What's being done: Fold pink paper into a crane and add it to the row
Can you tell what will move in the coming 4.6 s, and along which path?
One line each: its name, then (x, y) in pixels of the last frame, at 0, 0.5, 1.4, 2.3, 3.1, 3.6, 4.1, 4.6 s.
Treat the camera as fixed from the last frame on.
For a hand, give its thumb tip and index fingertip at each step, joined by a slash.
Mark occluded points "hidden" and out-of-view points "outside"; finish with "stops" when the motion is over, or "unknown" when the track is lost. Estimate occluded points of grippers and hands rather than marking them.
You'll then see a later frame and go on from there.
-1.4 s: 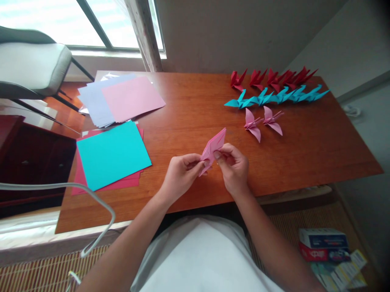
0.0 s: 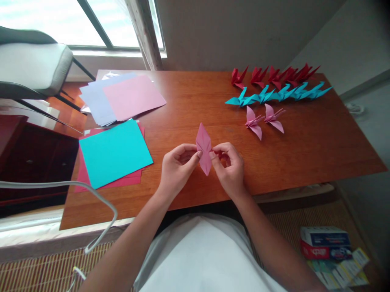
partly folded pink paper crane: (204, 148) (206, 150) (199, 140) (199, 140) (199, 141) (202, 144) (199, 148) (198, 147)
left hand: (207, 153)/(201, 153) (209, 156)/(202, 155) (202, 153)/(201, 150) (201, 154)/(201, 152) (204, 155)/(204, 153) (206, 155)/(204, 154) (195, 154)/(201, 155) (199, 156)/(206, 154)
right hand: (212, 154)/(212, 153) (210, 154)/(209, 154) (203, 155)/(199, 149) (203, 155)/(200, 150) (207, 153)/(203, 150) (211, 151)/(206, 151) (210, 158)/(202, 153) (208, 158)/(202, 151)

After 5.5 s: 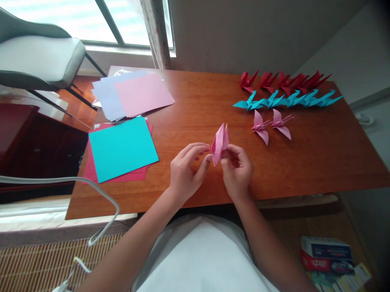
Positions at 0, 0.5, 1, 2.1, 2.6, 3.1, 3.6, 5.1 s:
partly folded pink paper crane: (219, 144) (215, 143) (213, 145) (213, 147) (211, 152) (217, 158) (217, 163) (225, 144)
left hand: (212, 157)/(212, 154) (216, 161)/(214, 157) (210, 157)/(211, 157) (209, 155)/(207, 154) (215, 156)/(210, 156) (221, 163)/(218, 165) (222, 166)/(218, 169) (223, 167)/(217, 169)
right hand: (222, 153)/(221, 149) (218, 154)/(218, 150) (215, 155)/(215, 151) (216, 155)/(215, 152) (215, 155)/(212, 154) (218, 153)/(221, 156) (219, 146)/(221, 154) (227, 137)/(232, 154)

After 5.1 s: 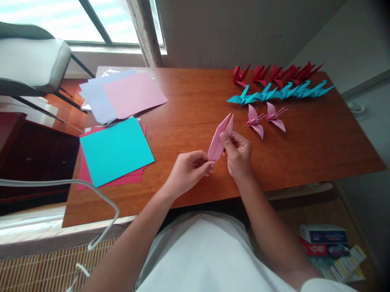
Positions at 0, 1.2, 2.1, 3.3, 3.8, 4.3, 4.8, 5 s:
partly folded pink paper crane: (219, 140) (237, 135) (210, 144) (204, 155) (206, 160) (210, 159) (217, 148) (217, 149)
left hand: (219, 164)/(213, 166) (218, 160)/(217, 162) (213, 152)/(209, 163) (207, 152)/(201, 155) (213, 157)/(203, 161) (218, 164)/(211, 166) (223, 168)/(216, 170) (223, 168)/(216, 170)
right hand: (222, 133)/(227, 150) (247, 125)/(244, 144) (212, 144)/(215, 154) (205, 150)/(206, 157) (206, 152)/(207, 156) (208, 151)/(211, 155) (218, 141)/(222, 153) (218, 140)/(222, 152)

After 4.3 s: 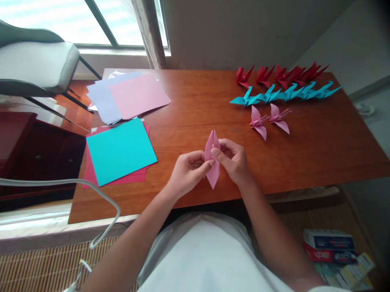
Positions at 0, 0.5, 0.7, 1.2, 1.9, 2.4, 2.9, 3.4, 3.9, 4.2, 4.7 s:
partly folded pink paper crane: (213, 160) (220, 150) (220, 150) (221, 149) (214, 153) (216, 162) (218, 163) (207, 150) (208, 156) (205, 154) (206, 149)
left hand: (220, 165)/(214, 167) (225, 170)/(218, 171) (225, 170)/(218, 171) (224, 169)/(219, 172) (223, 164)/(216, 167) (223, 168)/(217, 175) (223, 170)/(216, 177) (216, 156)/(210, 161) (213, 154)/(205, 162) (209, 150)/(204, 158) (209, 149)/(203, 154)
right hand: (211, 152)/(214, 157) (220, 143)/(225, 154) (221, 142)/(225, 154) (223, 141)/(225, 151) (213, 147)/(218, 156) (224, 139)/(223, 143) (229, 136)/(228, 147) (212, 148)/(214, 157) (210, 151)/(216, 160) (206, 153)/(216, 163) (207, 152)/(212, 161)

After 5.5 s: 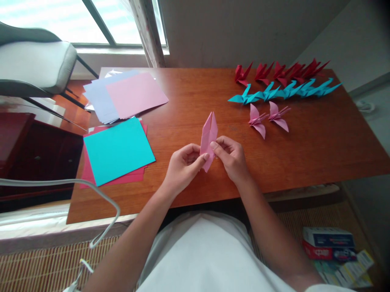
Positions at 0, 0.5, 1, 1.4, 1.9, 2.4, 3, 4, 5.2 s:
partly folded pink paper crane: (208, 141) (213, 137) (206, 146) (204, 154) (202, 153) (196, 148) (195, 149) (197, 147) (211, 148)
left hand: (215, 156)/(206, 158) (217, 159)/(210, 161) (204, 146)/(205, 153) (205, 150)/(199, 160) (203, 149)/(200, 155) (198, 145)/(195, 148) (198, 146)/(195, 146) (202, 150)/(189, 136) (213, 156)/(217, 161)
right hand: (210, 143)/(214, 154) (216, 139)/(218, 150) (208, 148)/(212, 156) (206, 150)/(211, 159) (207, 146)/(210, 159) (207, 155)/(199, 142) (203, 161)/(194, 150) (202, 155)/(204, 134) (218, 142)/(224, 132)

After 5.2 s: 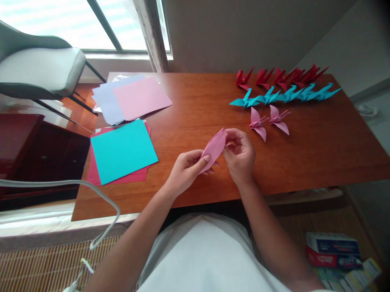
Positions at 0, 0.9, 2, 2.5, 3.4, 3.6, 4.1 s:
partly folded pink paper crane: (213, 149) (204, 146) (201, 145) stops
left hand: (215, 157)/(218, 162) (206, 153)/(209, 154) (203, 149)/(204, 156) (209, 153)/(206, 155) (207, 152)/(206, 154) (206, 152)/(209, 153) (203, 149)/(207, 150)
right hand: (219, 143)/(225, 134) (204, 163)/(197, 163) (202, 161)/(191, 161) (209, 139)/(205, 141) (207, 143)/(203, 144) (209, 137)/(208, 136) (207, 146)/(202, 145)

